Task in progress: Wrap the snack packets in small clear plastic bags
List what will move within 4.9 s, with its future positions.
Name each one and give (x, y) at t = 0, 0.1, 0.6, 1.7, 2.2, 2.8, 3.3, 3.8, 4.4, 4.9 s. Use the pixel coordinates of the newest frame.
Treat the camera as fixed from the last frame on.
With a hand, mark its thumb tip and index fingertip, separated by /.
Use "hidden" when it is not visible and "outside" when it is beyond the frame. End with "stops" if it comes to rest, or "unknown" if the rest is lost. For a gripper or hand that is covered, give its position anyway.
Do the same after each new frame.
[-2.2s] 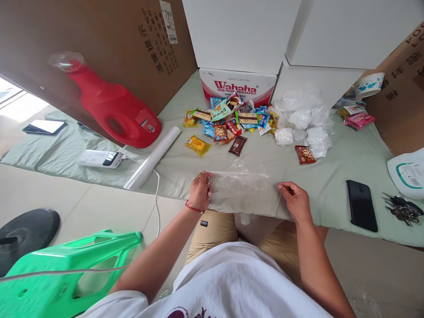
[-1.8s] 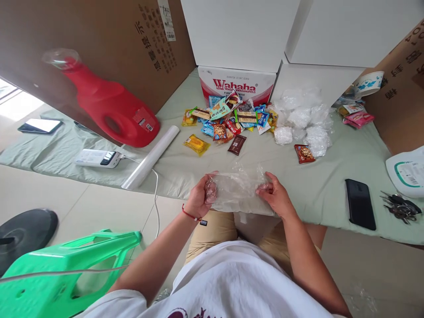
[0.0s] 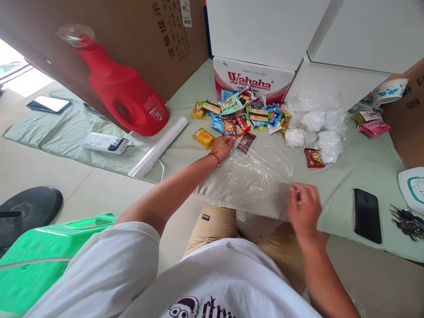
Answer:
clear plastic wrap sheet: (252, 175) (251, 175) (243, 178) (259, 183) (257, 188) stops
red-brown snack packet: (229, 128) (229, 128) (229, 128) (229, 128) (228, 128) (270, 158) (253, 176) stops
right hand: (291, 191)/(286, 182) (264, 200)/(259, 189) (261, 222)/(255, 221) (277, 182)/(273, 183) (225, 130)/(236, 123) (267, 163)/(267, 152) (252, 184)/(251, 170) (247, 142)/(245, 142) (240, 125)/(247, 118) (257, 107)/(258, 111)

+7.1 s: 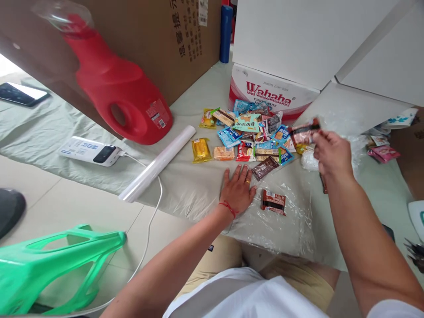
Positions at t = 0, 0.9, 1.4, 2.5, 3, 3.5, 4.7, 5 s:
clear plastic wrap sheet: (275, 214) (275, 214) (275, 214) (267, 207) (283, 205) (276, 200) (286, 206) (285, 210)

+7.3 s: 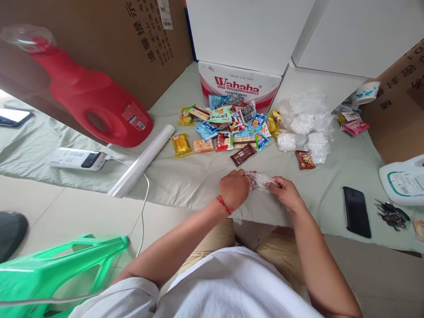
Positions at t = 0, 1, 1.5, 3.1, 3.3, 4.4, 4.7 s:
clear plastic wrap sheet: (260, 181) (256, 181) (264, 181) hidden (356, 131) stops
red-brown snack packet: (254, 181) (256, 181) (264, 183) hidden (356, 131) stops
red-brown snack packet: (254, 181) (256, 181) (264, 180) hidden (356, 131) stops
clear plastic wrap sheet: hidden hidden hidden (315, 147) (315, 147) (310, 160) (306, 156)
small crumpled clear plastic wad: (286, 141) (286, 141) (286, 141) (286, 141) (286, 141) (271, 148) (270, 145)
left hand: (248, 181)/(248, 184) (254, 182)/(258, 177) (250, 177)/(249, 177) (286, 167)/(291, 175) (282, 166)/(280, 166) (266, 145)/(264, 145) (273, 150)/(272, 151)
right hand: (265, 183)/(267, 186) (251, 196)/(247, 193) (269, 184)/(259, 181) unknown

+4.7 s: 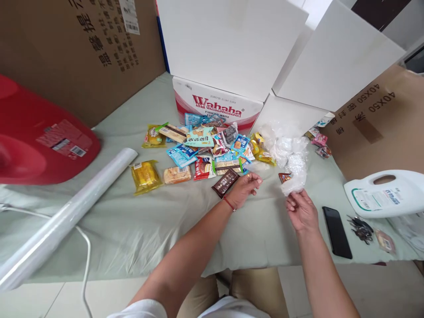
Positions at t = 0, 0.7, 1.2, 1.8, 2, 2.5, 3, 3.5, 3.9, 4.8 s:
clear plastic wrap sheet: (293, 183) (274, 188) (266, 187) (263, 182) (263, 181) (266, 191) (269, 196) (279, 209) (266, 217) (250, 220)
left hand: (265, 182)/(261, 180) (258, 173)/(256, 182) (255, 174)/(248, 177) (259, 178)/(254, 180) (255, 174)/(248, 179) (252, 172)/(246, 176) (256, 175)/(250, 177) (290, 228)/(282, 215) (250, 205)/(238, 207) (243, 210)/(229, 183)
right hand: (292, 193)/(298, 195) (282, 190)/(283, 191) (285, 190)/(286, 192) (270, 183)/(269, 178) (278, 188)/(273, 186) (294, 213)/(291, 205) (285, 198)/(285, 196) (292, 220)/(292, 204) (294, 231)/(290, 218) (239, 234)/(251, 214)

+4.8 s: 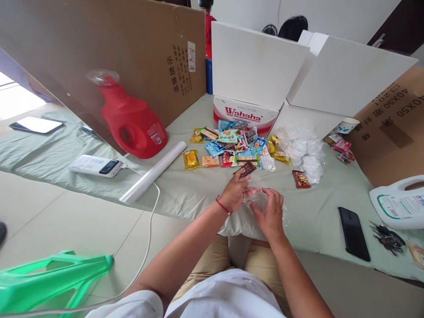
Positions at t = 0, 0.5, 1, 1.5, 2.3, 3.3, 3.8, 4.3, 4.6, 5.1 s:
clear plastic wrap sheet: (260, 198) (267, 195) (257, 197) (263, 200) (250, 194) (245, 188) (253, 191) (269, 192) (269, 198) (257, 196)
left hand: (254, 182)/(245, 167) (246, 178)/(249, 171) (246, 195)/(247, 208) (254, 203)/(250, 214) (226, 175)/(222, 175) (233, 182)/(230, 174) (226, 174)/(220, 170) (261, 207)/(251, 199) (245, 189)/(245, 191) (228, 174)/(225, 179)
right hand: (249, 201)/(260, 188) (259, 191)/(257, 193) (261, 194)/(261, 197) (268, 203)/(269, 206) (283, 200)/(284, 203) (252, 189)/(250, 182) (267, 214)/(255, 208) (250, 221)/(243, 222) (260, 221)/(250, 209) (260, 230)/(251, 224)

